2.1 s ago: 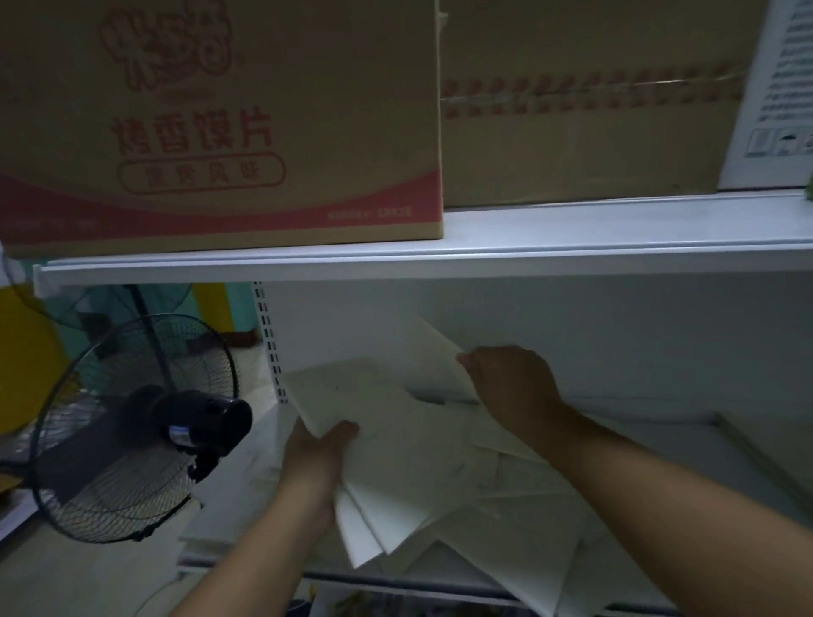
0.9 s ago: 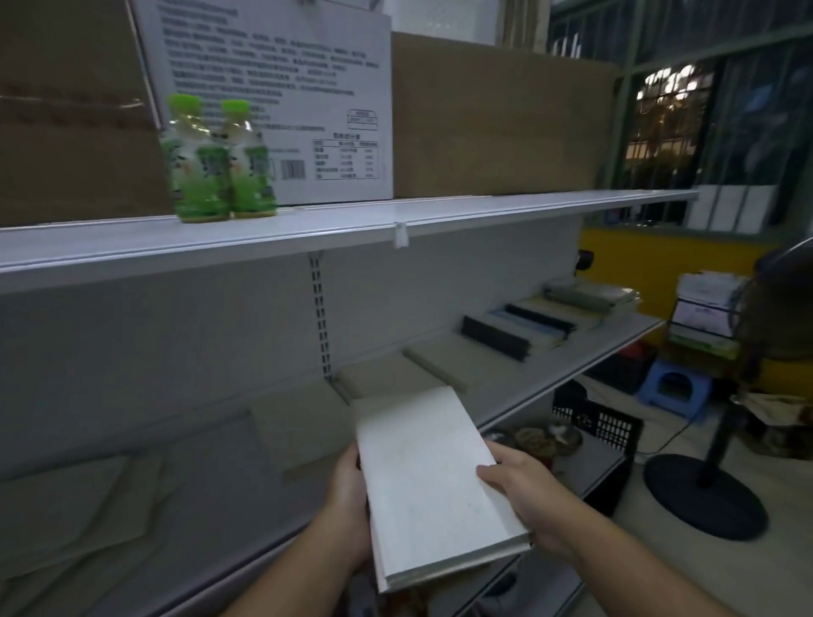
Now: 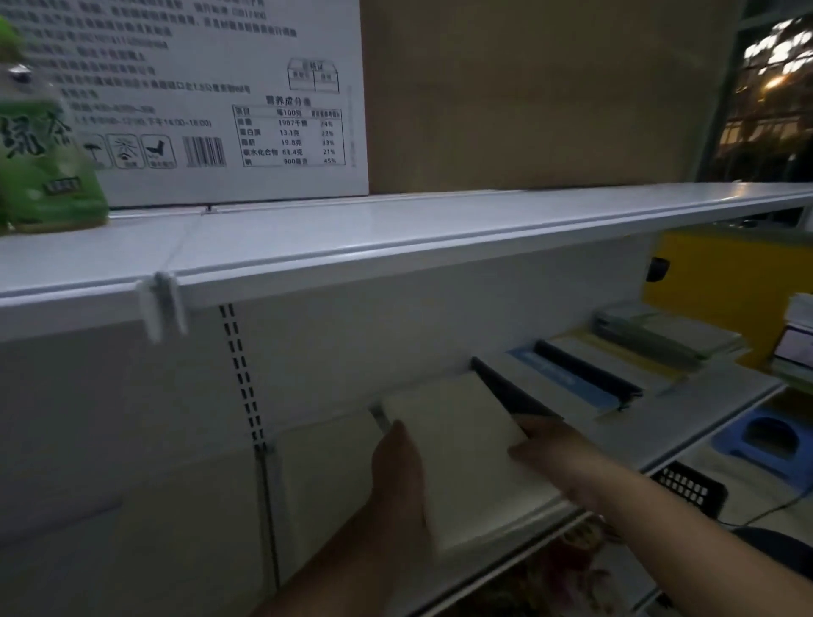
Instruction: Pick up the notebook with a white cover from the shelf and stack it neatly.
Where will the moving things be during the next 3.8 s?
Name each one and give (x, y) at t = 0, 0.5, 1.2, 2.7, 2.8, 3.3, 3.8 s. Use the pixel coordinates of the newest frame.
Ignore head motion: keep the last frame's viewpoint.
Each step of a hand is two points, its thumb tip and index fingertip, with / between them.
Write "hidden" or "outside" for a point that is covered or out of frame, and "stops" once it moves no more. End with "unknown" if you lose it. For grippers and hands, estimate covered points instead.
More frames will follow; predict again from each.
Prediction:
stack of white notebooks: (467, 458) (460, 424) (452, 428) hidden hidden hidden hidden
left hand: (403, 417)/(420, 432) (501, 472)/(450, 408) (475, 496)/(445, 417) outside outside outside unknown
right hand: (511, 453)/(492, 427) (494, 418)/(485, 419) (481, 430)/(474, 400) outside outside outside unknown

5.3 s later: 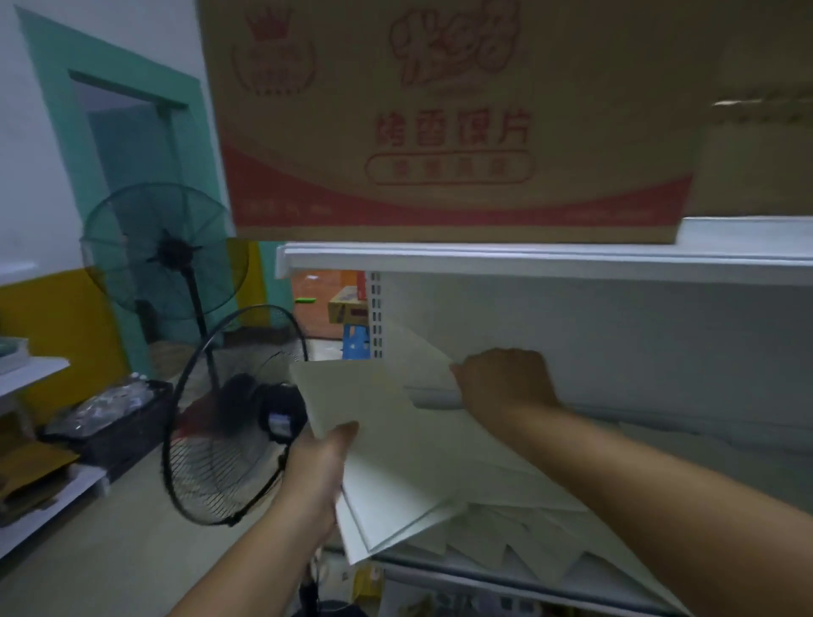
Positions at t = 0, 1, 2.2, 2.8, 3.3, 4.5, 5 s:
stack of white notebooks: (379, 452) outside outside outside outside stops
stack of white notebooks: hidden hidden hidden hidden hidden (566, 451) (524, 413)
left hand: (356, 424)/(354, 408) outside outside outside outside (520, 458)/(498, 446) (492, 408)/(492, 391)
right hand: (462, 363)/(460, 371) outside outside outside outside (588, 491)/(576, 460) (547, 442)/(524, 447)

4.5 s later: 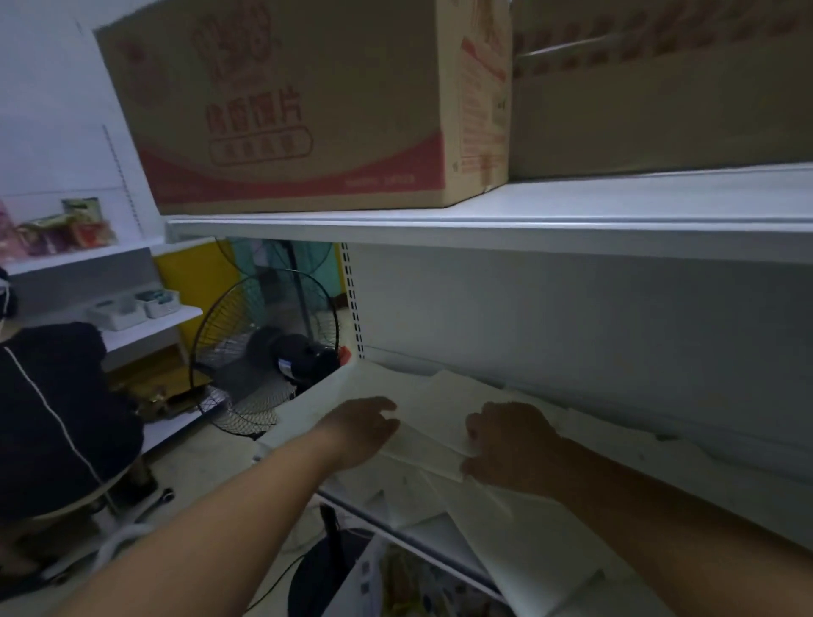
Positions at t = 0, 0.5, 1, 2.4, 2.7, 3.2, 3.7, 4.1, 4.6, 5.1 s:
stack of white notebooks: (457, 420) (423, 381) (330, 376) (402, 442) (418, 451) (506, 562) outside outside outside outside
left hand: (398, 416)/(398, 405) (401, 371)/(412, 356) (307, 365)/(310, 357) (362, 389)/(374, 389) (372, 396)/(381, 401) (418, 454)/(415, 472) outside outside outside outside
right hand: (461, 459)/(472, 431) (394, 400)/(403, 407) (419, 416)/(435, 432) (515, 467)/(536, 451) (466, 361)/(472, 374) unknown

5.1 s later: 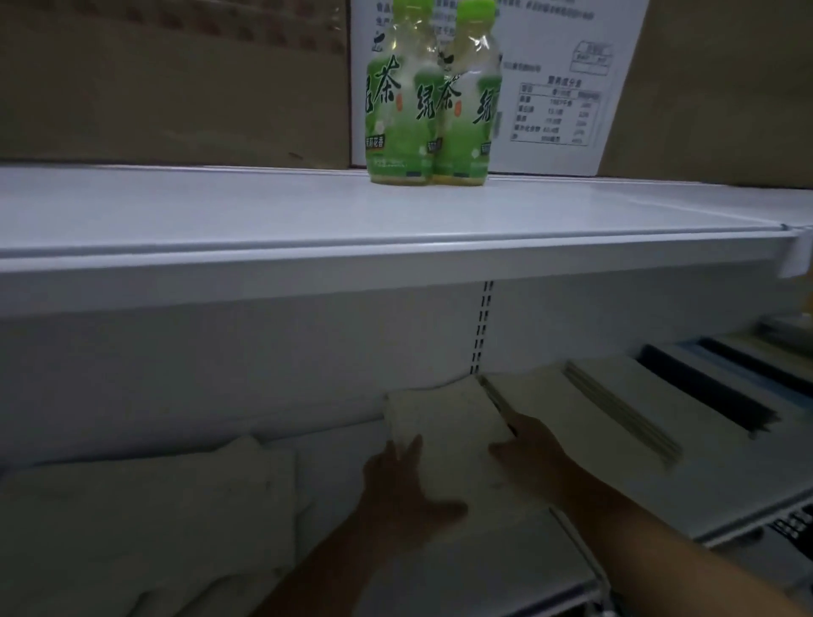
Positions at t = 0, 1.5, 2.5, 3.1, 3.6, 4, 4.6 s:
stack of white notebooks: (460, 452) (436, 429) stops
left hand: (478, 498)/(420, 435) (333, 510)/(306, 454) outside outside outside outside outside
right hand: (495, 451)/(485, 427) (465, 466)/(481, 485) (5, 551)/outside outside outside outside outside

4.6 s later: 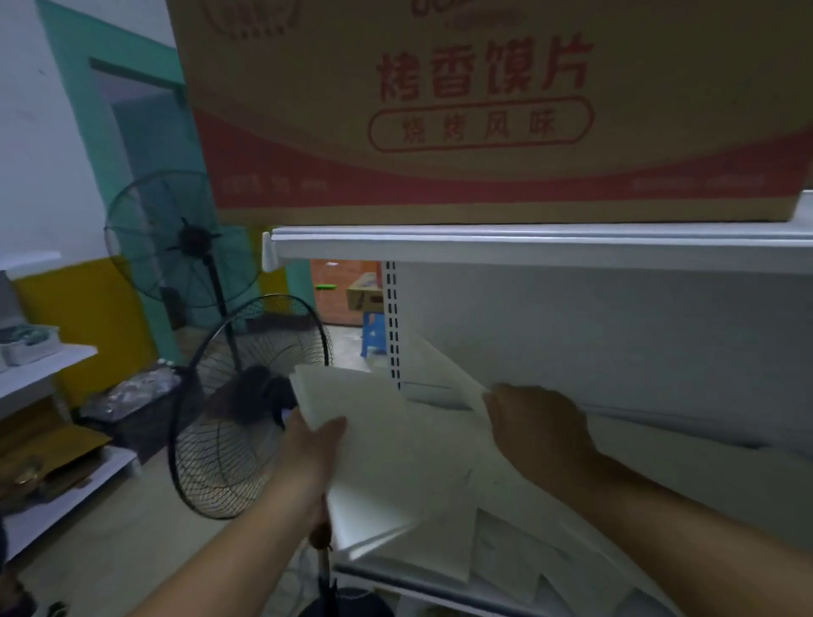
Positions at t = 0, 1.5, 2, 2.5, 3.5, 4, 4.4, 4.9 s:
stack of white notebooks: (381, 458) outside outside outside outside outside hidden hidden
stack of white notebooks: hidden hidden hidden hidden hidden hidden outside (697, 554)
left hand: (339, 416)/(340, 402) outside outside outside outside outside (812, 576)/(721, 497) (625, 554)/(635, 543)
right hand: (488, 410)/(501, 423) outside outside outside outside outside outside (691, 524)/(668, 481)

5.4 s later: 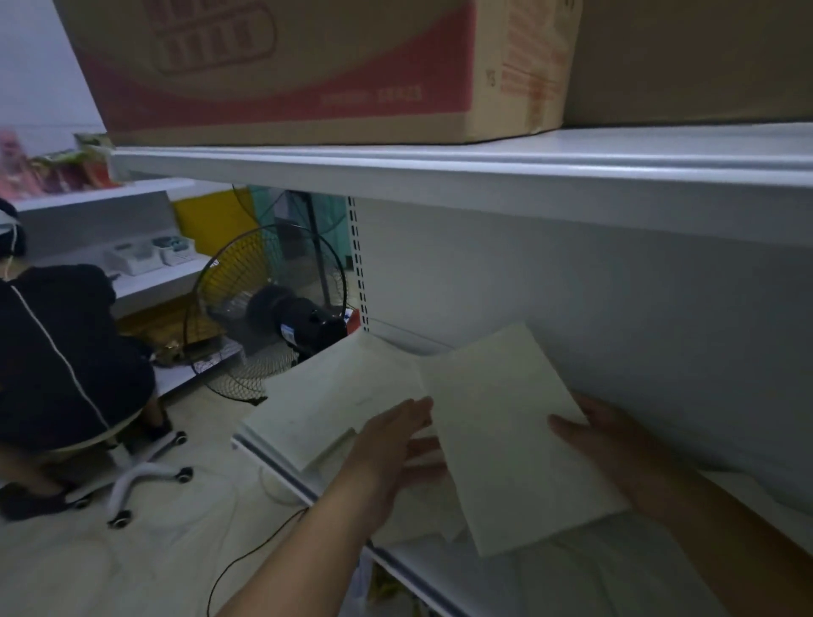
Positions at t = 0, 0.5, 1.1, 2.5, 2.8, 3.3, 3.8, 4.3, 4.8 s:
stack of white notebooks: (518, 439) (370, 403) (370, 395) (400, 416) (405, 440) (382, 480) outside hidden hidden
left hand: (430, 408)/(439, 409) (348, 394)/(353, 371) (376, 357)/(387, 353) (393, 381)/(401, 369) (396, 403)/(405, 403) (385, 414)/(403, 433) outside outside unknown
right hand: (543, 416)/(534, 400) (453, 454)/(500, 418) (425, 398)/(415, 363) (526, 446)/(566, 415) (524, 479)/(566, 447) (522, 452)/(521, 442) unknown

